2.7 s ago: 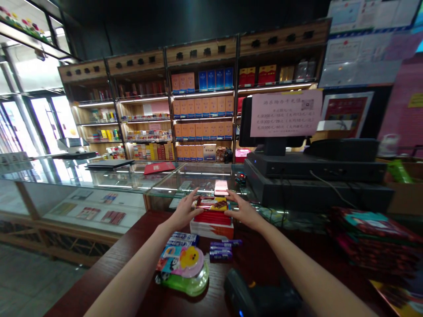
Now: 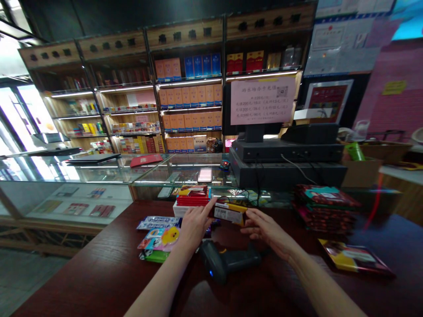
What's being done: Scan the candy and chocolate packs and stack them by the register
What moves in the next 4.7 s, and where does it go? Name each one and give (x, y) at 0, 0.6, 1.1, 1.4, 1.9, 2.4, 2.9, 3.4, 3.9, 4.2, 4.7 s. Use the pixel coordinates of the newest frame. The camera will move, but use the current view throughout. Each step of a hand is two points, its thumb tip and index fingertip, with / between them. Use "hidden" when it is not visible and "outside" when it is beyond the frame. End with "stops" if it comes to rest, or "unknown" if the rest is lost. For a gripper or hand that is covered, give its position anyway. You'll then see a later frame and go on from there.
yellow and brown chocolate pack: (229, 213) (224, 209) (213, 202) (211, 201) (209, 201) (208, 201) (208, 202) (209, 201) (219, 207) (225, 213) (227, 216)
black handheld barcode scanner: (228, 261) (228, 261) (228, 261) (226, 261) (235, 237) (237, 232) (234, 244) (224, 261) (227, 262) stops
left hand: (211, 219)/(214, 197) (208, 217)/(209, 197) (200, 212)/(200, 193) (199, 212)/(198, 193) (196, 210)/(195, 193) (195, 210)/(195, 193) (194, 211)/(195, 193) (195, 211)/(195, 193) (202, 213)/(204, 195) (206, 215)/(211, 199) (208, 215)/(214, 200)
right hand: (245, 211)/(243, 212) (245, 213)/(244, 208) (247, 284)/(224, 233) (244, 273)/(222, 245) (248, 252)/(234, 233) (248, 247)/(237, 228) (248, 262)/(230, 231) (239, 282)/(220, 247) (242, 214)/(239, 209) (247, 209)/(242, 210) (243, 211)/(243, 213)

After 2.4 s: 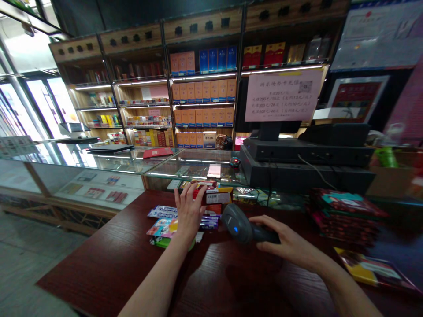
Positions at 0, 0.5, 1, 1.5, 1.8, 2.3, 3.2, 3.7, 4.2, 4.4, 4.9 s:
yellow and brown chocolate pack: (217, 196) (218, 197) (218, 196) (228, 203) (234, 209) (236, 212) (245, 209) (275, 219) (322, 239) (347, 250) (373, 264)
black handheld barcode scanner: (247, 229) (242, 240) (230, 255) (234, 257) stops
left hand: (204, 204)/(205, 187) (203, 204)/(205, 187) (204, 205)/(206, 187) (211, 207)/(215, 190) (215, 209)/(221, 194) (217, 210)/(224, 196) (229, 211)/(227, 191) (255, 221)/(255, 200) (295, 244)/(301, 226) (318, 261)/(327, 239) (350, 283)/(352, 251)
right hand: (258, 245)/(246, 225) (256, 259)/(239, 228) (245, 278)/(227, 242) (252, 212)/(249, 207) (258, 207)/(252, 208) (254, 210)/(253, 211) (269, 216)/(275, 202) (302, 241)/(306, 207) (364, 267)/(359, 222) (398, 282)/(381, 232) outside/(395, 244)

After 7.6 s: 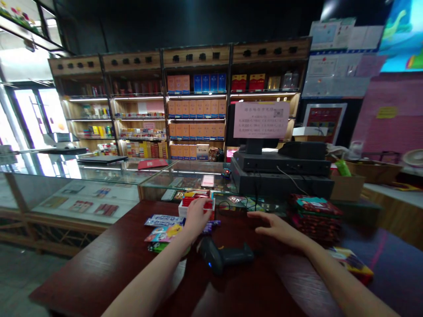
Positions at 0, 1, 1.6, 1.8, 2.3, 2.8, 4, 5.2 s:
yellow and brown chocolate pack: (197, 195) (198, 193) (197, 194) (197, 196) (200, 198) (214, 204) (222, 215) (210, 209)
left hand: (208, 211)/(212, 201) (186, 200)/(186, 190) (187, 201)/(187, 190) (187, 201)/(187, 190) (187, 204)/(189, 193) (199, 209)/(201, 198) (210, 215)/(215, 199) (200, 214)/(203, 197)
right hand: (257, 231)/(247, 214) (211, 201)/(209, 188) (208, 200)/(208, 185) (208, 200)/(208, 185) (211, 203)/(213, 186) (227, 212)/(230, 195) (239, 211)/(239, 217) (238, 268)/(220, 235)

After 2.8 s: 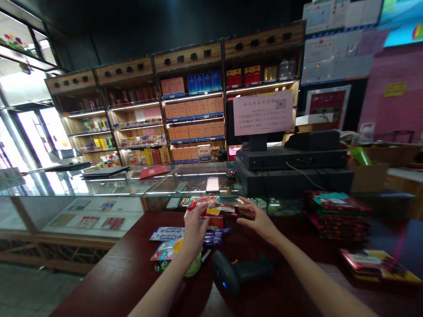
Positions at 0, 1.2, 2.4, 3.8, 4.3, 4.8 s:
yellow and brown chocolate pack: (221, 211) (232, 223) (218, 217) (211, 214) stops
black handheld barcode scanner: (240, 272) (240, 272) (239, 273) (250, 237) (250, 238) (240, 263)
left hand: (207, 219)/(207, 206) (218, 225)/(222, 206) (207, 225)/(209, 205) (201, 222)/(202, 205) stops
right hand: (237, 220)/(238, 199) (251, 218)/(252, 223) (257, 286)/(233, 246) (262, 247)/(249, 215) (263, 249)/(248, 216) (256, 277)/(232, 238)

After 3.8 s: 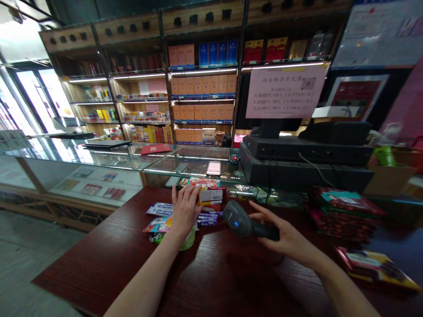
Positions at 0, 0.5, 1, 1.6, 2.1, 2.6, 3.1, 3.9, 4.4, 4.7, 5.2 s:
yellow and brown chocolate pack: (210, 196) (209, 196) (209, 195) (211, 197) (225, 207) (233, 211) (238, 207) (234, 202) (258, 211) (286, 219) (341, 238)
black handheld barcode scanner: (247, 224) (247, 225) (232, 246) (232, 249) (235, 250) stops
left hand: (198, 203)/(201, 186) (198, 203)/(200, 186) (198, 202)/(200, 186) (199, 202)/(202, 186) (210, 207)/(215, 193) (215, 210)/(221, 198) (218, 211)/(226, 196) (217, 207)/(211, 188) (236, 219)/(238, 189) (261, 226)/(265, 194) (314, 245)/(315, 209)
right hand: (259, 235)/(249, 202) (259, 237)/(249, 203) (247, 260)/(228, 222) (242, 262)/(232, 218) (252, 208)/(249, 202) (253, 208)/(248, 209) (257, 209)/(252, 203) (253, 218)/(261, 190) (284, 230)/(292, 196) (316, 240)/(327, 204) (384, 264)/(378, 218)

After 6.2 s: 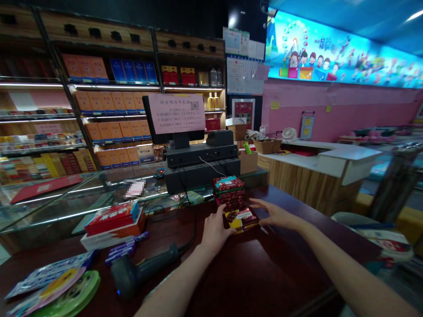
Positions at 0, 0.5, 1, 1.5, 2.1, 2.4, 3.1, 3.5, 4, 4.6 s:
red candy pack with white lettering: (112, 216) (112, 216) (112, 216) (112, 216) (112, 216) (112, 216) (110, 217) (111, 216) (112, 217) (140, 216)
left hand: (234, 231)/(226, 206) (235, 232)/(226, 208) (233, 234)/(224, 207) (209, 225)/(210, 210) (144, 226)/(148, 216) (110, 230)/(113, 216) (93, 229)/(89, 212) (93, 230)/(90, 211) (95, 232)/(92, 210) (118, 232)/(118, 207)
right hand: (262, 223)/(249, 200) (261, 224)/(248, 201) (260, 220)/(249, 198) (229, 220)/(222, 207) (177, 226)/(169, 213) (155, 229)/(145, 215) (130, 220)/(132, 197) (127, 220)/(132, 196) (129, 222)/(137, 195) (153, 223)/(167, 196)

